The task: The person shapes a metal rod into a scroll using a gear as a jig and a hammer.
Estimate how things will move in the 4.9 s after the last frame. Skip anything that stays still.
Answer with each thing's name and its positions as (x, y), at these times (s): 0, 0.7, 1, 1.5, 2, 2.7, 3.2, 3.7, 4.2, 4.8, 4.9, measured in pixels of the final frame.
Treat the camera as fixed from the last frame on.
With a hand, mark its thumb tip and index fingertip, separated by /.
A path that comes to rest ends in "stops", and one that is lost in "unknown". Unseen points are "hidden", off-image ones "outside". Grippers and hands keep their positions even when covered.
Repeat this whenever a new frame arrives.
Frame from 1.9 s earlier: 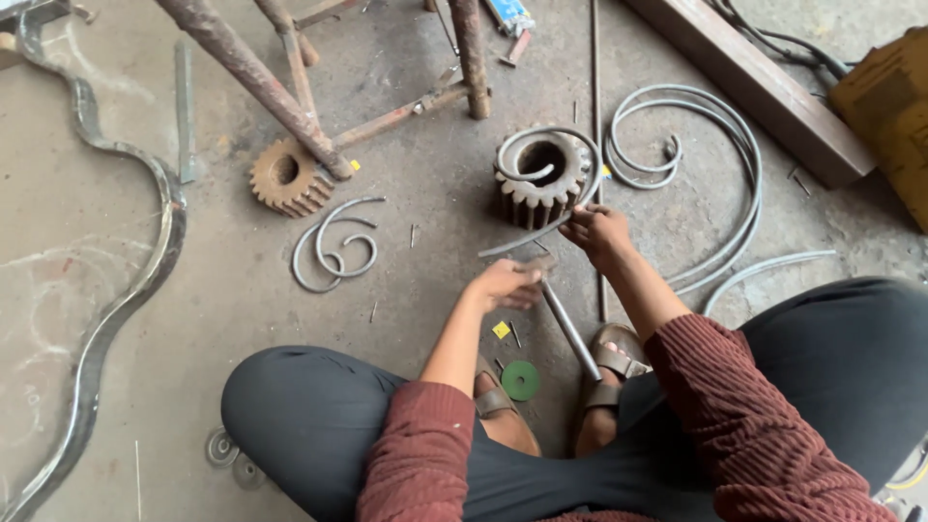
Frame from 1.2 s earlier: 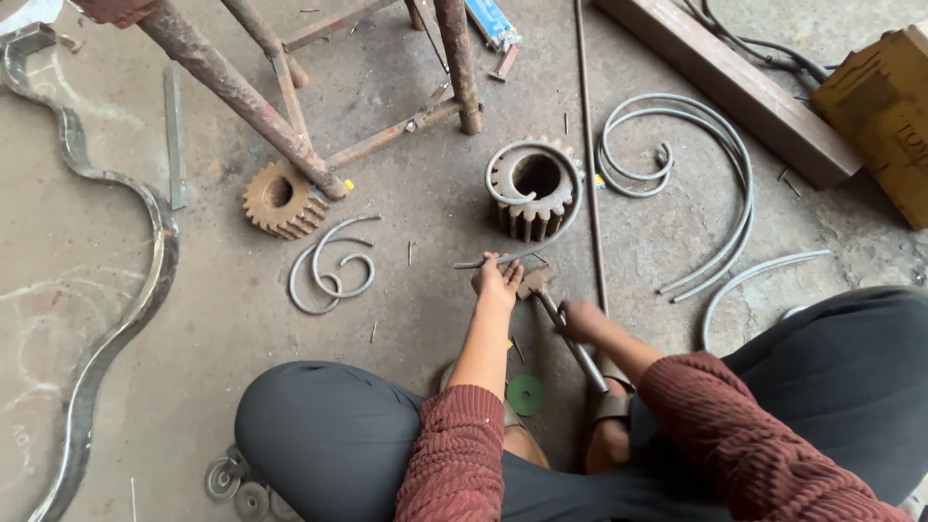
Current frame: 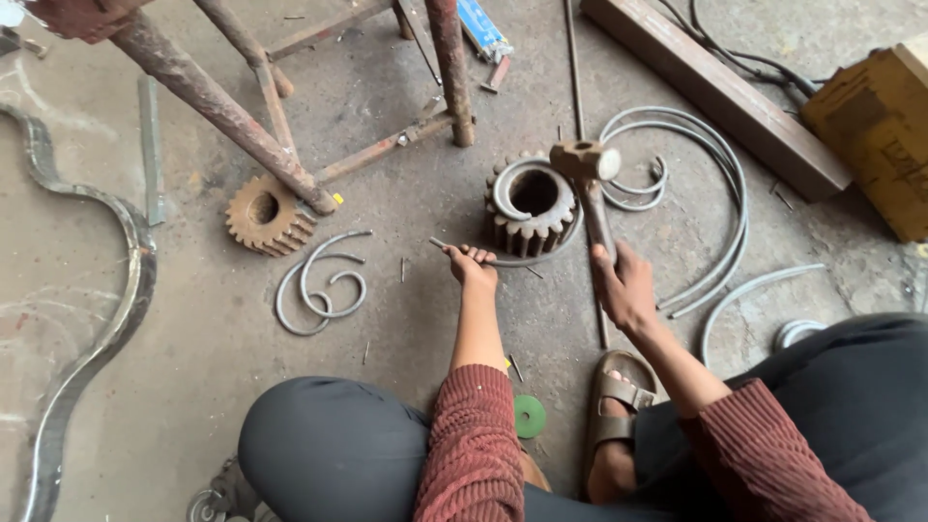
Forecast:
metal-handled hammer: (596, 215) (727, 191) (554, 232) (711, 250) (533, 254) (606, 213) (538, 247) (658, 222) (633, 54) (559, 91) (604, 51)
curled metal scroll rod: (566, 174) (571, 187) (564, 174) (579, 190) (583, 176) (566, 178) (570, 167) (573, 179) (563, 181) (561, 171) (567, 172)
left hand: (441, 247)/(466, 251) (448, 250)/(469, 259) (447, 246)/(470, 250) (456, 245)/(476, 246) (461, 238)/(480, 241) (455, 249)/(476, 247) (461, 245)/(475, 241) (463, 246)/(479, 248) (453, 251)/(468, 251) stops
right hand: (595, 243)/(601, 259) (709, 250)/(673, 222) (578, 275)/(594, 289) (709, 291)/(677, 243) (574, 262)/(592, 266) (671, 271)/(653, 273) (576, 276)/(587, 293) (692, 223)/(655, 183) (693, 112)/(671, 155) (623, 165)/(624, 196) (668, 124)/(659, 153)

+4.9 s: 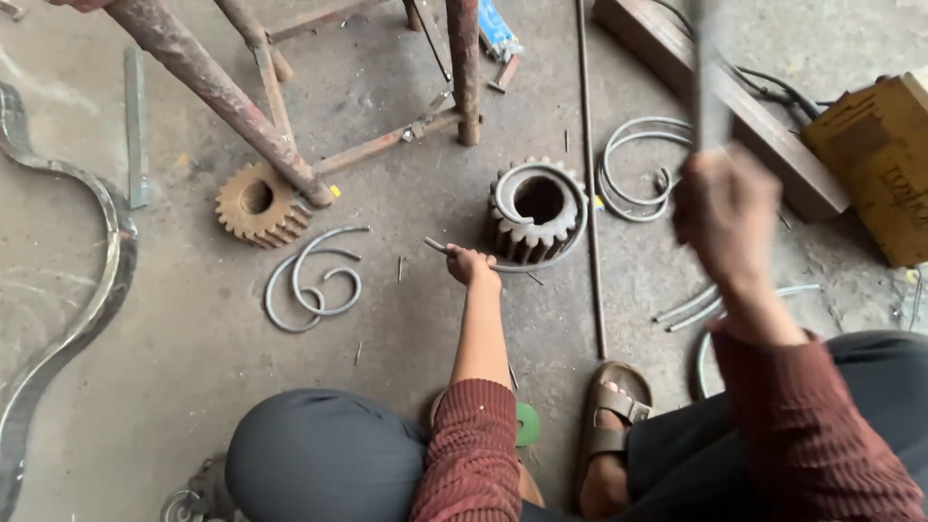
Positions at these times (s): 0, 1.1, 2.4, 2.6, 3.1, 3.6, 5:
metal-handled hammer: (709, 80) (844, 206) (618, 315) (565, 338) (557, 365) stops
curled metal scroll rod: (576, 184) (575, 170) (576, 167) (579, 164) (598, 202) stops
left hand: (449, 246)/(464, 246) (450, 244)/(465, 249) (479, 242)/(479, 246) (483, 241)/(488, 248) outside outside outside
right hand: (705, 151)/(691, 179) (664, 215)/(661, 224) (593, 344)/(594, 360) (553, 362)/(560, 373) (663, 216)/(674, 209) (809, 116)/(787, 105) (814, 99)/(786, 105)

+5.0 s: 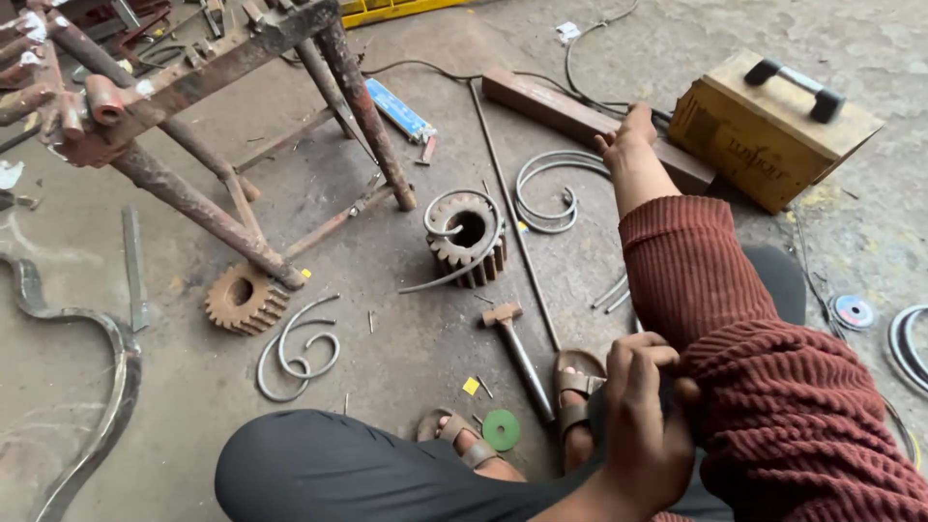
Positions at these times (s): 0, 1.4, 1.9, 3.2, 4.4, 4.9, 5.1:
metal-handled hammer: (519, 354) (519, 354) (519, 354) (519, 354) (517, 346) (521, 317) (502, 243)
curled metal scroll rod: (490, 202) (490, 202) (490, 202) (433, 219) (439, 234) (437, 242) (435, 242)
left hand: (689, 371)/(673, 362) (799, 405)/(744, 419) (595, 351)/(595, 339) (477, 247)/(470, 251) (425, 273)/(441, 287) (427, 270)/(439, 290) (426, 268)/(441, 282)
right hand: (635, 104)/(626, 115) (560, 186)/(555, 179) (629, 80)/(620, 89) (516, 260)/(525, 255) (517, 386)/(537, 363) (531, 344)/(542, 357) (519, 281)/(525, 302)

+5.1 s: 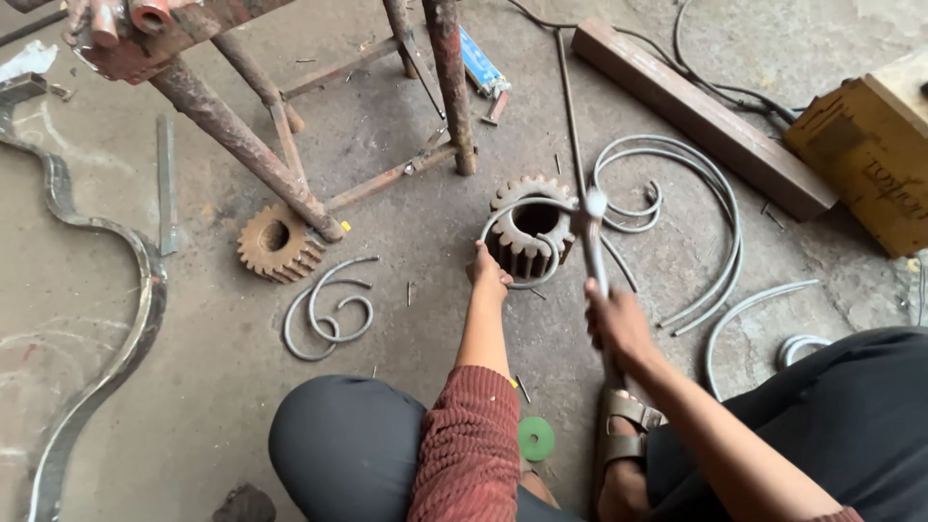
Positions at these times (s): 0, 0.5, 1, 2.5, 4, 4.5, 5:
metal-handled hammer: (594, 254) (560, 220) (759, 161) (572, 228) (589, 251) (591, 252) (598, 249)
curled metal scroll rod: (494, 216) (500, 223) (487, 223) (463, 212) (443, 217) stops
left hand: (477, 239)/(490, 257) (487, 243)/(502, 257) (470, 246)/(488, 263) (447, 254)/(466, 265) (456, 254)/(473, 258) (454, 236)/(493, 234) (453, 244)/(479, 248)
right hand: (590, 285)/(590, 309) (578, 232)/(587, 256) (666, 220)/(652, 213) (582, 258)/(597, 265) (587, 285)/(601, 299) (588, 280)/(598, 300) (592, 278)/(595, 301)

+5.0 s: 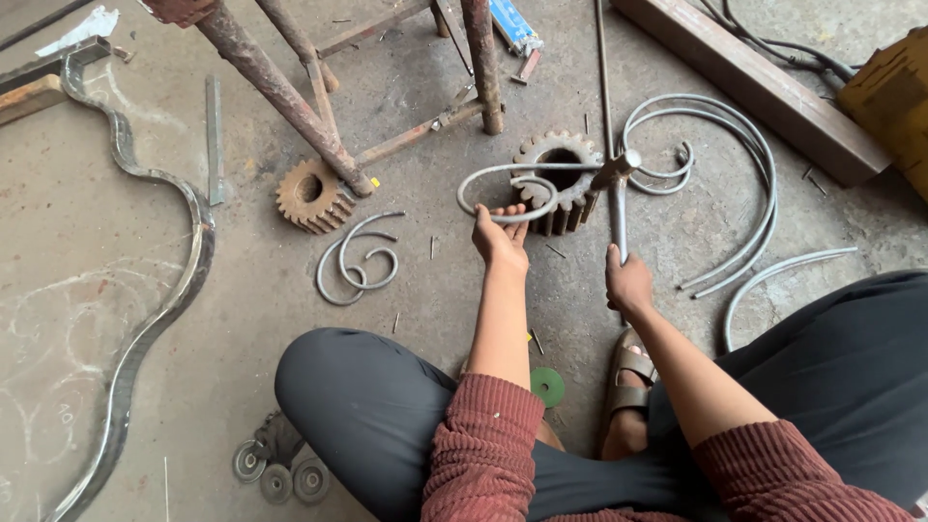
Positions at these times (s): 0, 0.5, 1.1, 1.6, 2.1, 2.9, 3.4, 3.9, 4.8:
metal-handled hammer: (618, 215) (702, 145) (779, 52) (624, 82) (638, 79) (595, 175) (592, 180) (641, 192) (623, 252)
curled metal scroll rod: (467, 181) (520, 93) (617, 229) (636, 266) (630, 231) (604, 229) (593, 223) (520, 118) (496, 198)
left hand: (473, 207)/(499, 211) (557, 156)/(562, 168) (596, 270)/(569, 270) (621, 289)/(594, 286) (610, 275)/(586, 278) (598, 263)/(574, 267) (585, 264)/(561, 264) (510, 149)/(514, 168) (522, 204)/(538, 215)
right hand: (612, 245)/(615, 268) (676, 191)/(663, 218) (742, 145)/(711, 168) (617, 150)/(618, 165) (639, 155)/(649, 173) (603, 209)/(619, 224) (611, 202)/(626, 214) (640, 226)/(651, 253) (622, 273)/(637, 291)

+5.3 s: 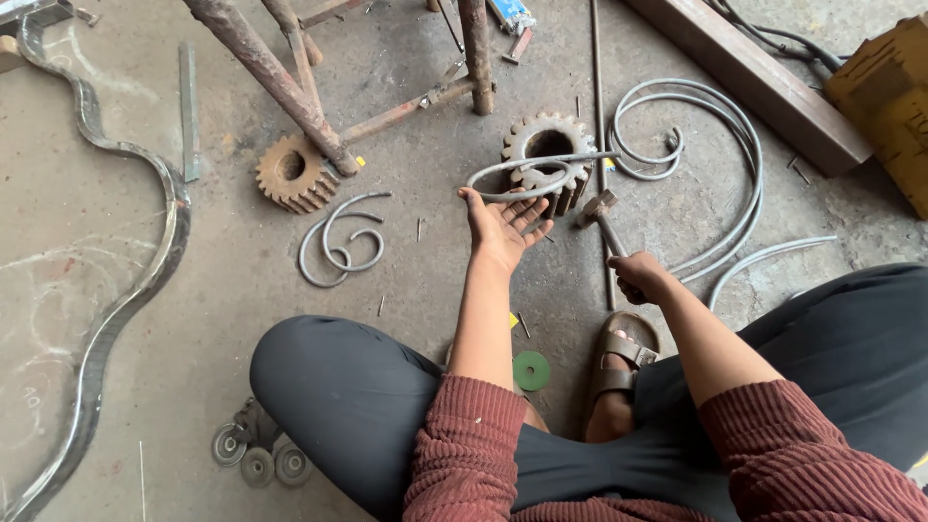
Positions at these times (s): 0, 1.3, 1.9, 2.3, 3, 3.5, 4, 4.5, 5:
metal-handled hammer: (610, 238) (619, 295) (614, 283) (611, 257) (598, 123) (756, 22) (629, 76) (593, 148) (608, 171)
curled metal scroll rod: (476, 177) (478, 181) (537, 154) (534, 154) (531, 149) (519, 143) (511, 135) (511, 124) (504, 117)
left hand: (457, 189)/(522, 193) (449, 203)/(498, 189) (485, 218)/(499, 234) (485, 217)/(499, 234) (487, 216)/(504, 233) (482, 212)/(499, 227) (478, 204)/(499, 216) (479, 190)/(495, 209) (477, 198)/(501, 213)
right hand: (609, 261)/(620, 276) (550, 194)/(545, 178) (589, 211)/(595, 209) (614, 279)/(626, 268) (599, 155)/(604, 176) (704, 116)/(682, 126) (641, 133)/(644, 160) (600, 190)/(609, 212) (606, 196)/(620, 217)

